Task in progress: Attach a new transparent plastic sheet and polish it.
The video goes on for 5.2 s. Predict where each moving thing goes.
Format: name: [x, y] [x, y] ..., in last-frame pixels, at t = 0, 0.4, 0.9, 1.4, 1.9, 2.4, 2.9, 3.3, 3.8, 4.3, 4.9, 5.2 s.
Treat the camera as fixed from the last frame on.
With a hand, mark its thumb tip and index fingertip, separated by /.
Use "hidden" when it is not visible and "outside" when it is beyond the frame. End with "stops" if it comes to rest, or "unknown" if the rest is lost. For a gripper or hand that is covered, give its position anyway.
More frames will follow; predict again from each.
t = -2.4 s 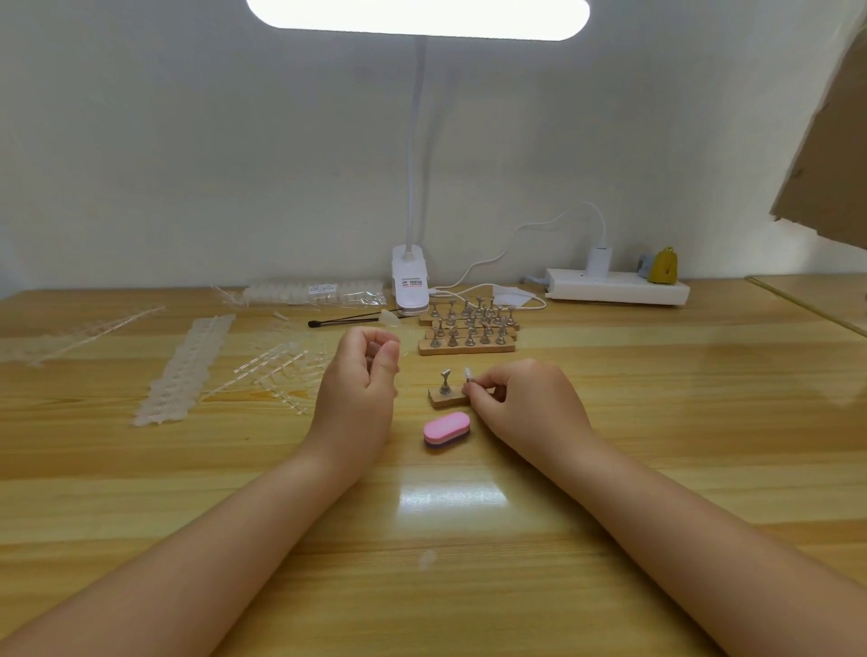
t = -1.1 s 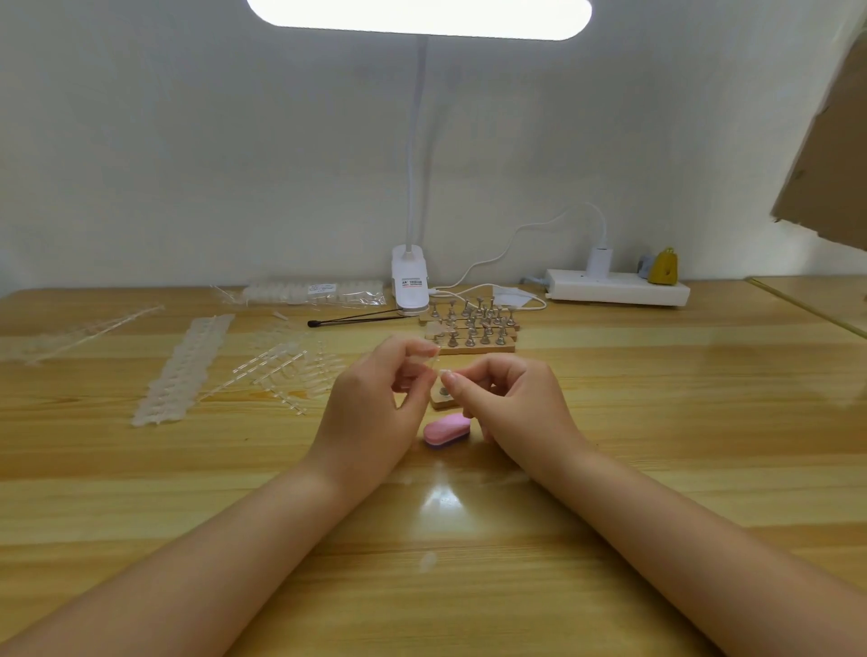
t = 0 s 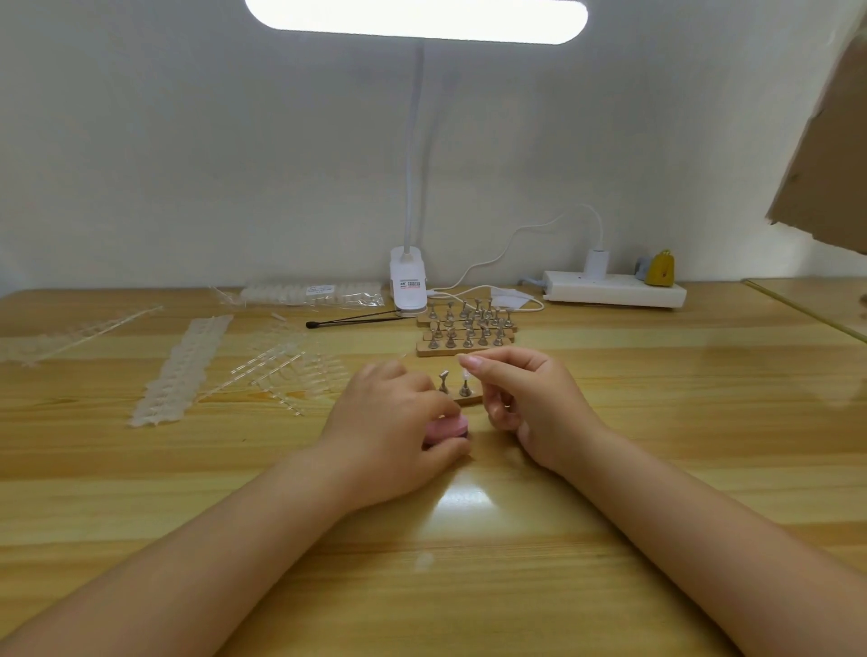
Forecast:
pink and purple nail buffer: [446, 429] [427, 352] [437, 367] [455, 362] [435, 350] [468, 373] [442, 350] [453, 367] [461, 363] [442, 362] [468, 369] [474, 379]
left hand: [479, 430]/[464, 399] [430, 356]/[427, 336] [430, 374]/[437, 348] [442, 374]/[455, 339] [431, 359]/[435, 334] [460, 384]/[465, 359] [443, 366]/[444, 336] [449, 374]/[451, 351] [449, 371]/[456, 346] [462, 370]/[456, 375] [460, 378]/[462, 356] [473, 381]/[468, 378]
right hand: [461, 365]/[460, 367] [457, 370]/[452, 370] [461, 368]/[457, 376] [465, 365]/[461, 368] [467, 367]/[462, 374] [461, 378]/[464, 381] [467, 369]/[466, 369] [471, 367]/[468, 366] [468, 370]/[462, 372] [470, 375]/[471, 381] stops

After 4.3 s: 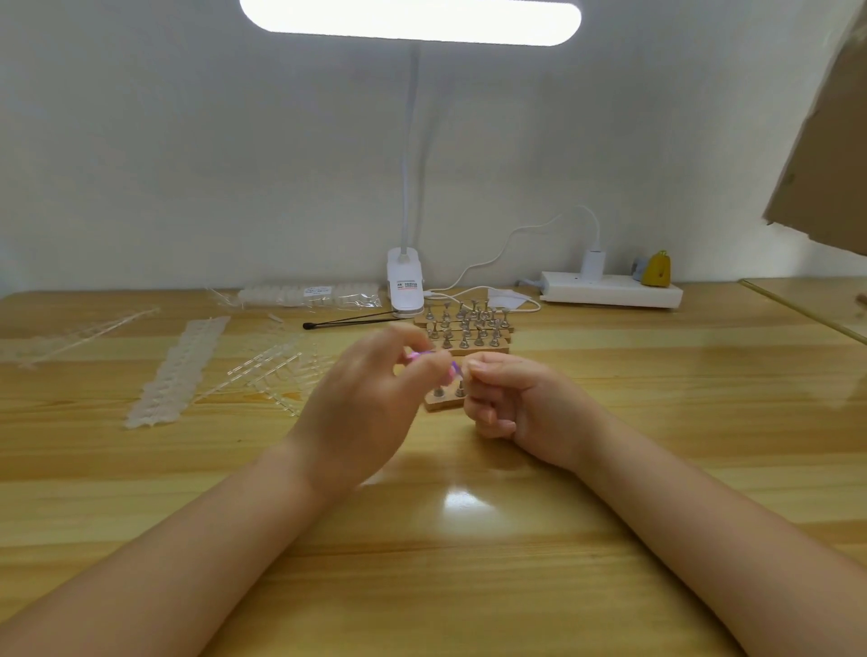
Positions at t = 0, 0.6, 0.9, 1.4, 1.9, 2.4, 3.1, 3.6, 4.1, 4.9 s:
pink and purple nail buffer: [436, 363] [462, 369] [468, 380] [444, 360] [454, 371] [439, 352] [466, 377] [422, 366] [421, 361] [453, 373]
clear plastic nail tip: [465, 366] [463, 365] [463, 364] [461, 363] [460, 361] [458, 359] [470, 355] [479, 352] [449, 368] [460, 363]
left hand: [457, 370]/[451, 376] [455, 379]/[456, 357] [467, 381]/[463, 378] [435, 366]/[433, 352] [449, 379]/[457, 352] [438, 364]/[438, 337] [452, 379]/[453, 367] [422, 369]/[421, 362] [421, 370]/[422, 357] [442, 370]/[445, 351]
right hand: [465, 376]/[466, 382] [456, 374]/[460, 375] [455, 371]/[461, 382] [455, 375]/[462, 384] [465, 369]/[466, 370] [463, 368]/[462, 368] [460, 373]/[461, 378] [472, 359]/[476, 373] [456, 380]/[445, 375] [459, 373]/[447, 379]

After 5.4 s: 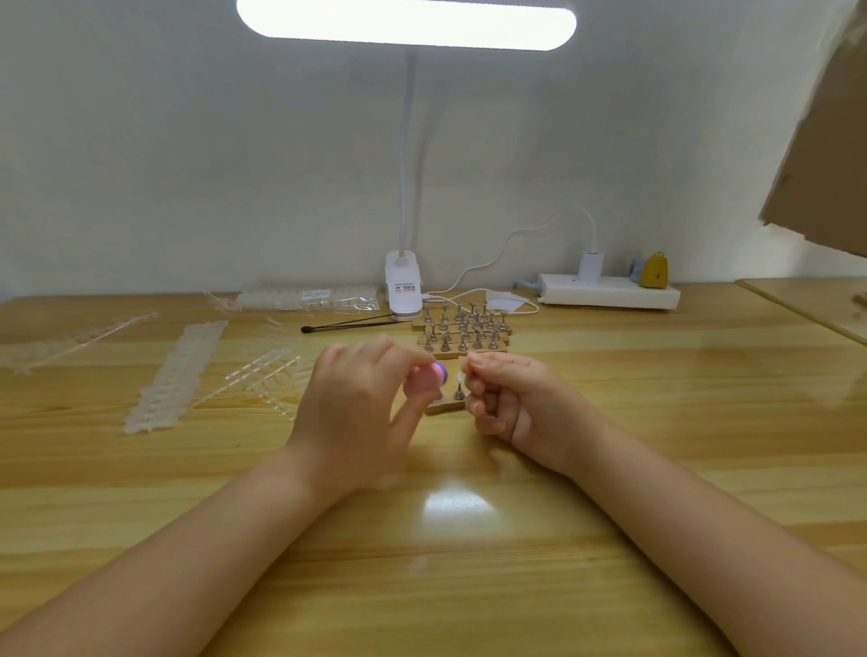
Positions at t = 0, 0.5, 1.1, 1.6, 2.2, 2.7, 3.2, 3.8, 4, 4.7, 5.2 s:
pink and purple nail buffer: [428, 377] [441, 445] stops
clear plastic nail tip: [465, 363] [451, 374] [461, 353] hidden hidden [442, 371] [434, 373] [440, 368] [445, 376] [448, 391] [446, 386]
left hand: [431, 381]/[427, 375] [448, 390]/[449, 370] [409, 365]/[402, 362] [421, 374]/[421, 383] [430, 378]/[425, 382] [441, 378]/[435, 368] [439, 380]/[432, 372] [441, 372]/[439, 354] [413, 359]/[424, 347] [439, 397]/[454, 380] [444, 388]/[448, 376]
right hand: [466, 363]/[460, 374] [452, 376]/[449, 399] [455, 357]/[447, 384] [452, 388]/[465, 424] [440, 391]/[442, 402] [445, 380]/[439, 379] [443, 381]/[433, 378] [444, 381]/[438, 383] [441, 388]/[442, 396] [448, 394]/[444, 407] [445, 394]/[444, 399]

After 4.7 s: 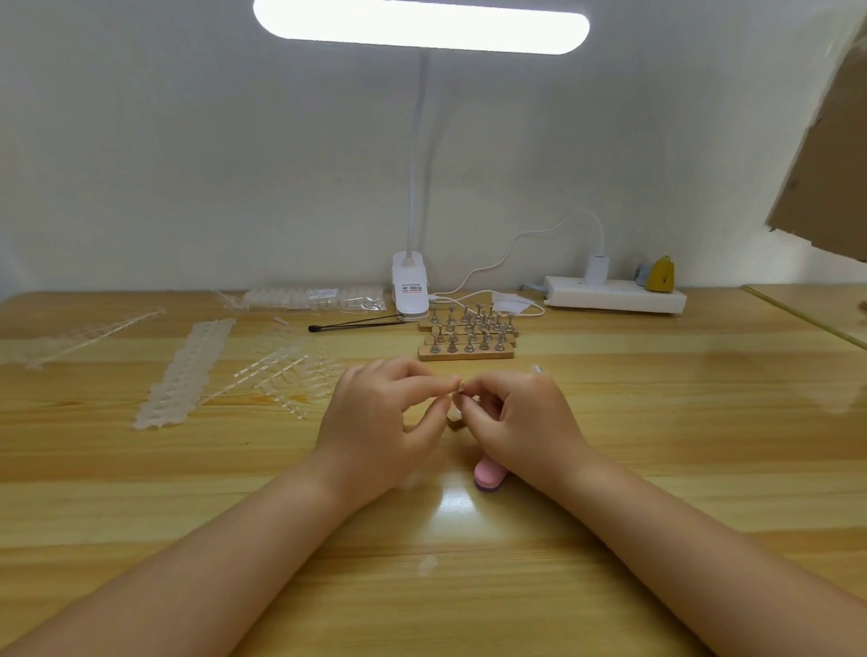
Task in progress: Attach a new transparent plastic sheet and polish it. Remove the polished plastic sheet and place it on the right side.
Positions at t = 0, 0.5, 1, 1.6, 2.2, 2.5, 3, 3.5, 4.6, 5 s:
wooden nail stand with four pegs: [457, 420] [457, 420] [457, 420] [457, 420] [492, 405] [490, 403] [495, 406] [500, 410] outside outside
left hand: [447, 398]/[462, 381] [452, 389]/[457, 376] [428, 364]/[435, 353] [420, 369]/[430, 360] [418, 377]/[430, 364] [426, 386]/[433, 368] [438, 410]/[446, 376] [443, 407]/[452, 366] [657, 375]/[652, 378] [662, 375]/[655, 377]
right hand: [456, 395]/[453, 407] [454, 394]/[453, 399] [451, 393]/[453, 406] [537, 348]/[543, 348] [529, 408]/[532, 389] [532, 409]/[533, 388] [532, 418]/[546, 402] [533, 425]/[549, 418] outside [831, 351]/[864, 374]

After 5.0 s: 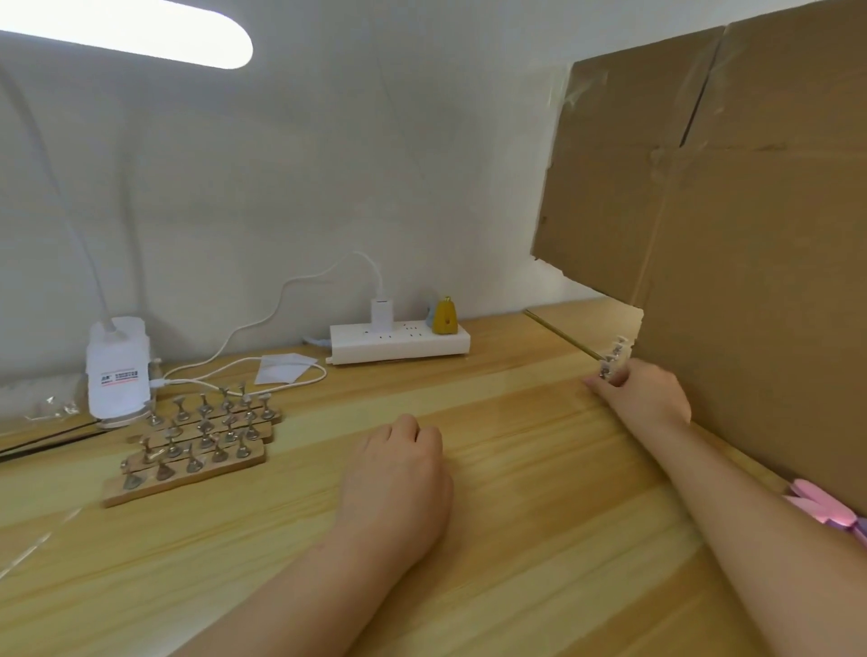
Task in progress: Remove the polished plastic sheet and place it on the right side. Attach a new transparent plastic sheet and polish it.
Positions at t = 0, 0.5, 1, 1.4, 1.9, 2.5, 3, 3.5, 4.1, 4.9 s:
wooden nail stand with four pegs: [616, 360] [627, 346] [622, 355] stops
wooden nail stand with five pegs: [186, 474] [186, 474] [186, 474] [186, 474] [186, 474] [148, 557] [93, 592] outside stops
clear plastic nail tip strip: [41, 545] [41, 545] [41, 545] hidden hidden hidden [65, 545] [22, 480] [109, 555] [127, 537]
clear plastic nail tip: hidden hidden hidden hidden hidden hidden hidden [72, 458] [160, 521] [173, 511]
left hand: [439, 448]/[436, 446] [434, 444]/[433, 443] [326, 460]/[337, 440] [86, 521]/[81, 467] [115, 520]/[107, 455] [2, 523]/[26, 480] [24, 543]/[34, 546] outside/[24, 490] [105, 563]/[116, 536] [54, 580]/[128, 516]
right hand: [587, 374]/[610, 393] [579, 374]/[604, 369] [434, 391]/[451, 412] [305, 465]/[306, 445] [278, 482]/[276, 434] [286, 482]/[282, 483] [253, 488]/[265, 464] [265, 482]/[279, 439] [176, 511]/[163, 503] [183, 512]/[198, 536]

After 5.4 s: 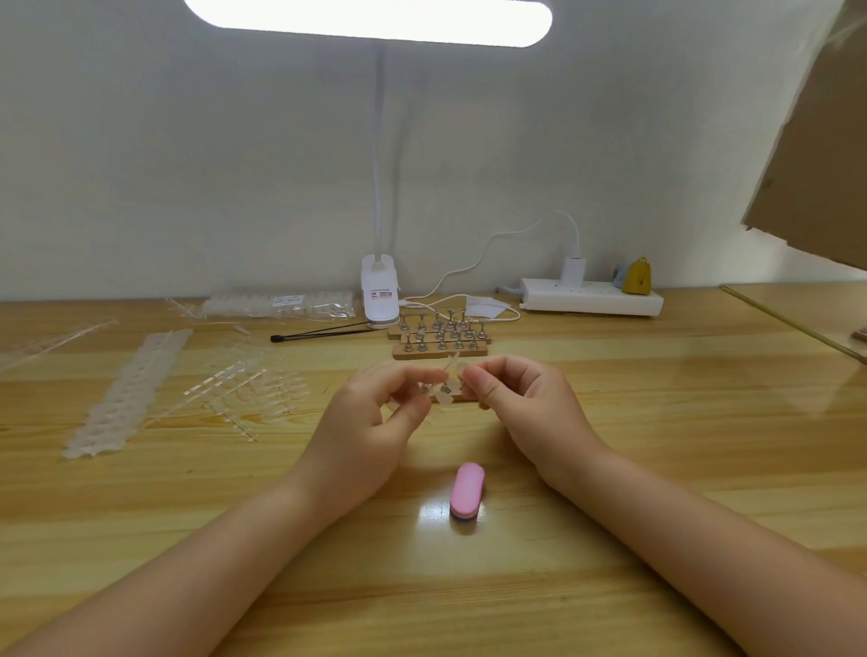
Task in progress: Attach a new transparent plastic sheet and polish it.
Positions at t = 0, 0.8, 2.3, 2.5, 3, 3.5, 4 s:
pink and purple nail buffer: [467, 490] [467, 490] [459, 452] [433, 383] [439, 392] [441, 392] [447, 389]
clear plastic nail tip strip: [438, 379] hidden [330, 421] stops
clear plastic nail tip: [457, 379] [494, 379] [477, 361] [467, 372] [450, 388] [452, 380] [456, 386]
left hand: [427, 393]/[449, 375] [371, 382]/[369, 352] [481, 432]/[472, 431] [439, 382]/[444, 369] [446, 393]/[459, 376] stops
right hand: [464, 374]/[460, 379] [494, 372]/[497, 386] [480, 364]/[477, 371] [472, 376]/[468, 371] [453, 392]/[447, 381] [457, 381]/[446, 378] [455, 390]/[447, 390]

